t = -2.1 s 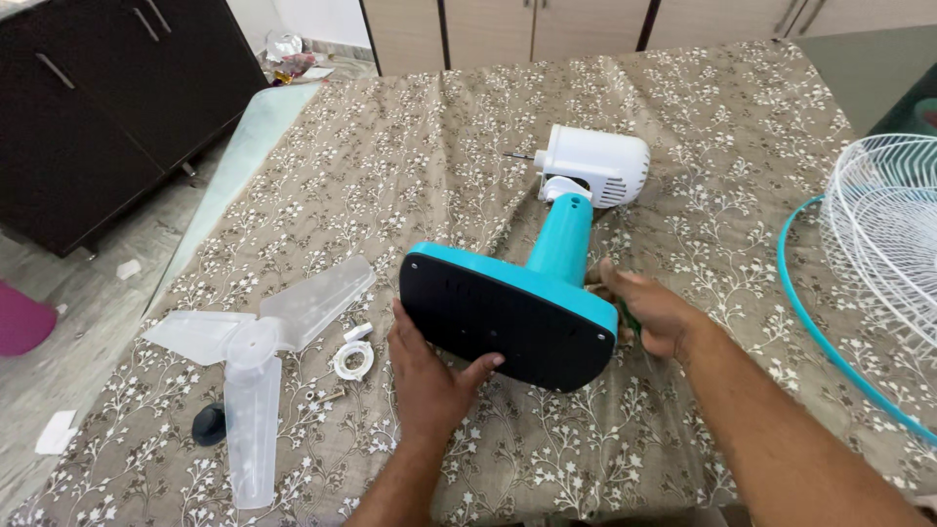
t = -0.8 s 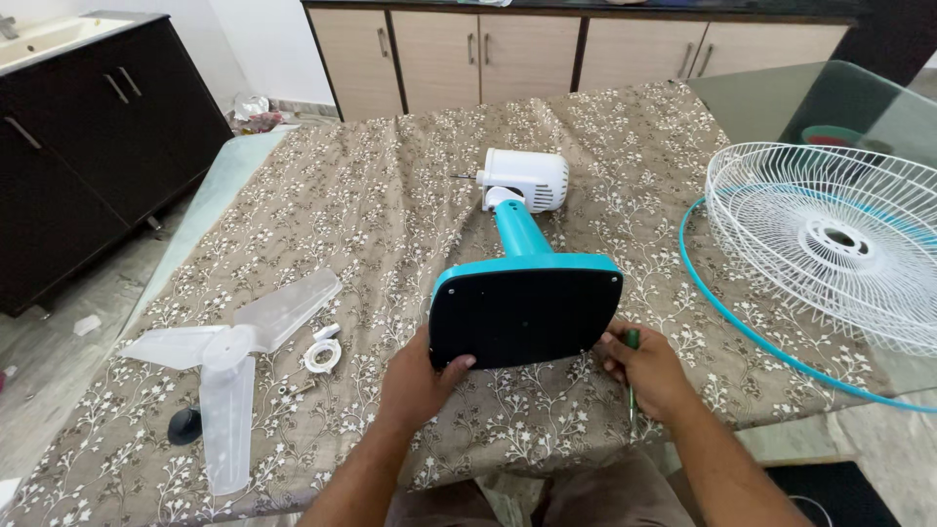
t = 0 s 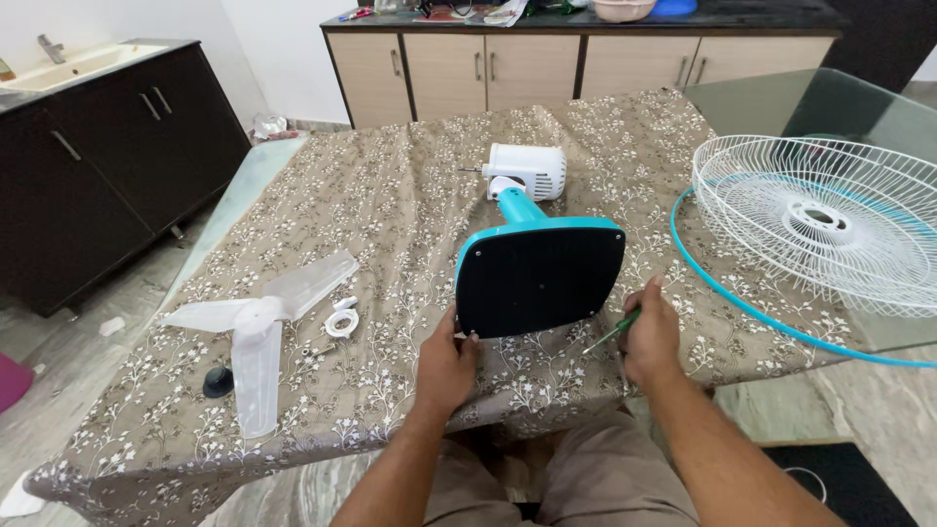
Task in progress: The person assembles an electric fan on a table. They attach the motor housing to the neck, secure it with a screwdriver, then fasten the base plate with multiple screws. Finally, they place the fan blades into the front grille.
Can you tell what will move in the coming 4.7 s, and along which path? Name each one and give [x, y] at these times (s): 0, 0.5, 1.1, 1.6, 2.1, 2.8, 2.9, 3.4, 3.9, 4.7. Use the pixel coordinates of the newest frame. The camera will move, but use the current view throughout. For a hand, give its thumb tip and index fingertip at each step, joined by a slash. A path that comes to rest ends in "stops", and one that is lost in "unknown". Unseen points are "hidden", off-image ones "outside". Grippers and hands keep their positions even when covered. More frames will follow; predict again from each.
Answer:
green-handled screwdriver: [616, 328] [508, 363] [489, 376] [489, 387] [488, 380] [485, 362] [482, 358] [492, 362] [495, 365] [490, 384]
left hand: [473, 335]/[459, 299] [472, 338]/[459, 300] [465, 337]/[464, 330] [464, 337]/[463, 317] [465, 333]/[461, 323] [465, 335]/[459, 325] [465, 335]/[460, 324] [469, 340]/[463, 331] [473, 342]/[471, 327] [474, 339]/[476, 321]
right hand: [660, 282]/[630, 306] [521, 362]/[524, 364] [492, 364]/[483, 368] [485, 373]/[473, 380] [486, 373]/[477, 374] [487, 348]/[477, 360] [481, 351]/[474, 357] [485, 365]/[489, 366] [483, 368]/[496, 361] [492, 379]/[486, 364]

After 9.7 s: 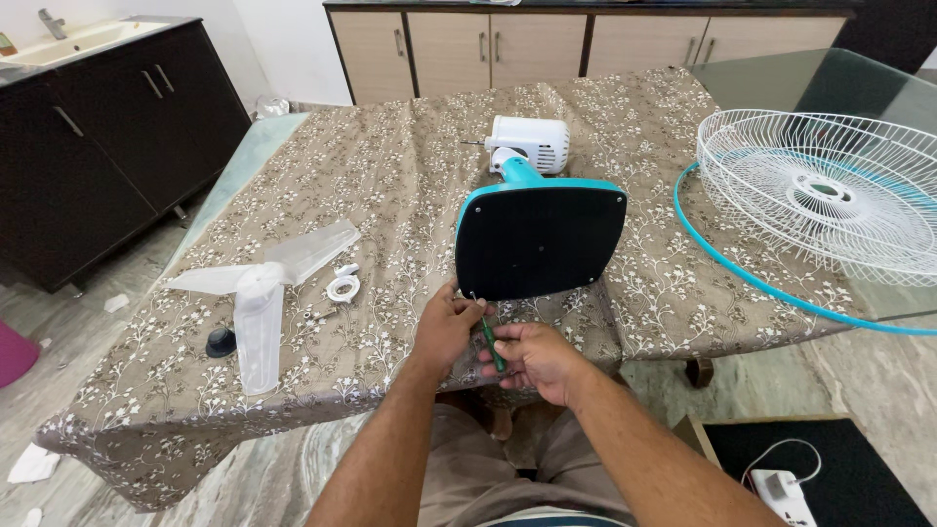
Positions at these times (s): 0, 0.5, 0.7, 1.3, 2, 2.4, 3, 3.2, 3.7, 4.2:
green-handled screwdriver: [492, 346] [490, 346] [494, 344] [513, 335] [508, 341] [511, 335] [511, 331] [509, 328] [502, 333] [506, 350]
right hand: [497, 344]/[485, 336] [496, 344]/[485, 338] [501, 342]/[491, 334] [516, 324]/[516, 333] [510, 331]/[509, 338] [503, 335]/[519, 326] [499, 329]/[520, 332] [505, 322]/[518, 334] [496, 337]/[504, 350] [506, 329]/[491, 348]

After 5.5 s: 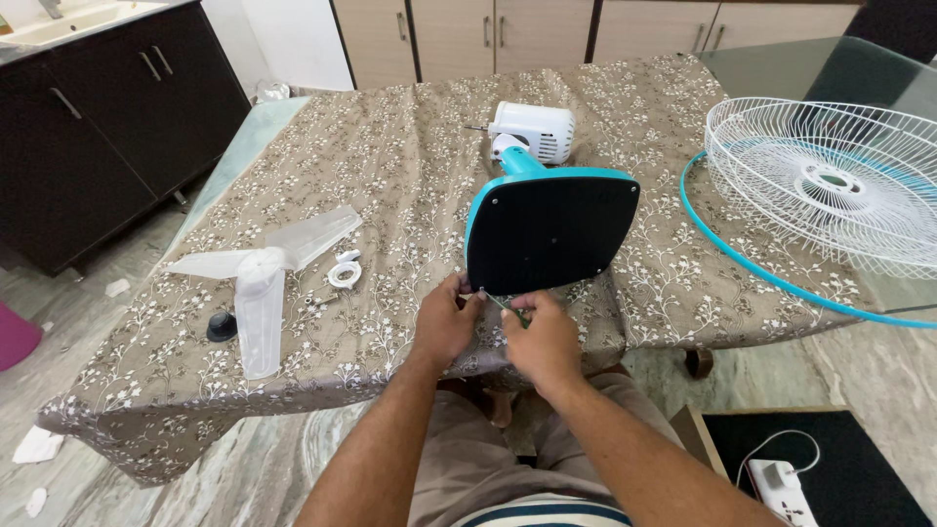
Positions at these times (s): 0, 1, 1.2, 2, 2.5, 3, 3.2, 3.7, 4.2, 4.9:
green-handled screwdriver: [517, 313] [512, 322] [512, 321] [505, 315] [496, 319] [505, 348] [506, 346] [508, 339] [502, 310] [508, 308]
right hand: [507, 313]/[515, 309] [501, 324]/[511, 312] [501, 324]/[512, 315] [508, 309]/[511, 304] [502, 318]/[489, 331] [498, 327]/[492, 334] [497, 325]/[495, 333] [504, 315]/[494, 324] [504, 313]/[502, 323] [515, 310]/[514, 312]

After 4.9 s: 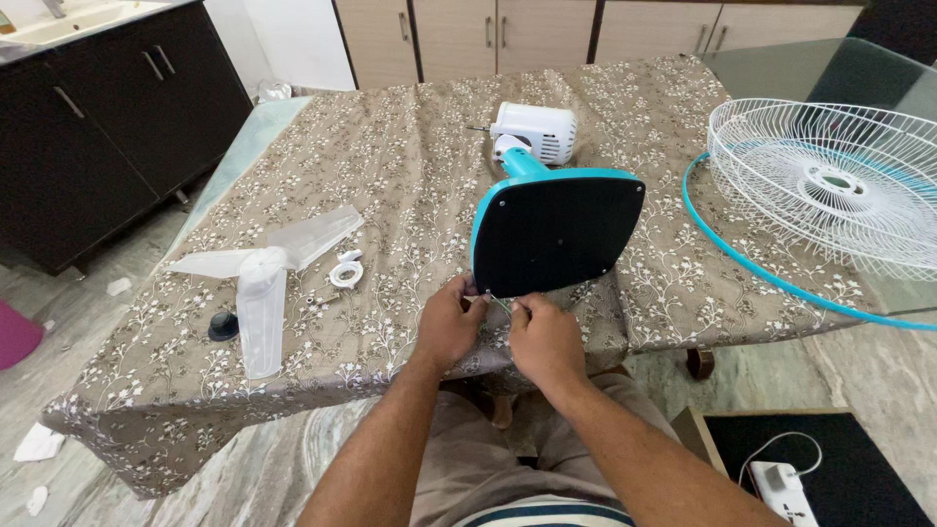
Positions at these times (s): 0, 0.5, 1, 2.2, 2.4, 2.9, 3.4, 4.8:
green-handled screwdriver: [508, 309] [537, 308] [563, 299] stops
left hand: [486, 298]/[481, 284] [486, 302]/[483, 286] [476, 306]/[468, 265] [466, 303]/[472, 266] stops
right hand: [515, 311]/[514, 313] [539, 319]/[534, 306] [483, 301]/[491, 296] [487, 299]/[495, 288] [482, 301]/[494, 300] stops

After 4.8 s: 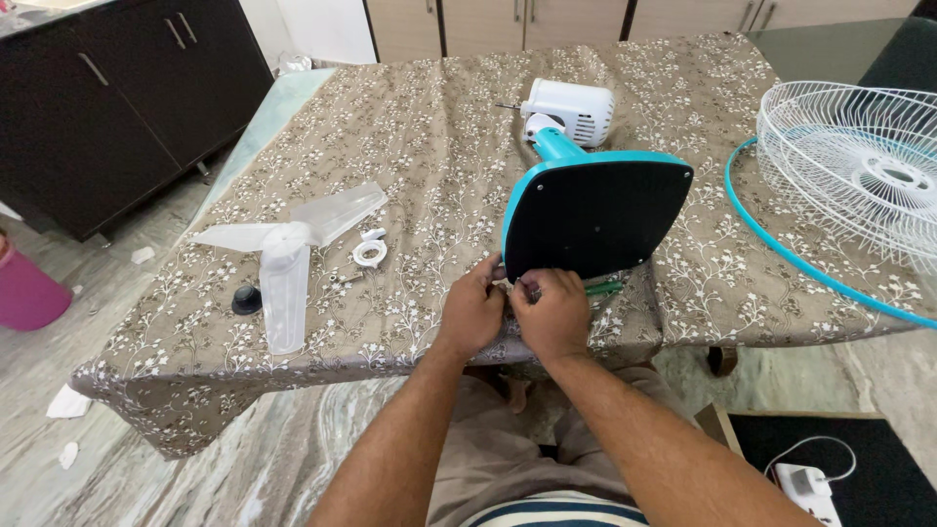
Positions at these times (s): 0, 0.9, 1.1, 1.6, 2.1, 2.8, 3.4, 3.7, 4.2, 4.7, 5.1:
green-handled screwdriver: [599, 288] [599, 288] [599, 288] [599, 288] [599, 288] [579, 290] [538, 338] [540, 340] [541, 336] [542, 301] [537, 299]
left hand: [498, 287]/[502, 250] [499, 288]/[503, 251] [498, 287]/[503, 250] [500, 287]/[503, 250] [499, 288]/[502, 250] [513, 287]/[502, 246] stops
right hand: [518, 285]/[526, 283] [517, 285]/[523, 278] [516, 285]/[530, 277] [520, 283]/[526, 278] [515, 283]/[524, 283] [586, 308]/[576, 282] [534, 325]/[526, 324] [541, 327]/[531, 326] [540, 321]/[533, 322] [539, 308]/[541, 301] [541, 297]/[544, 298]

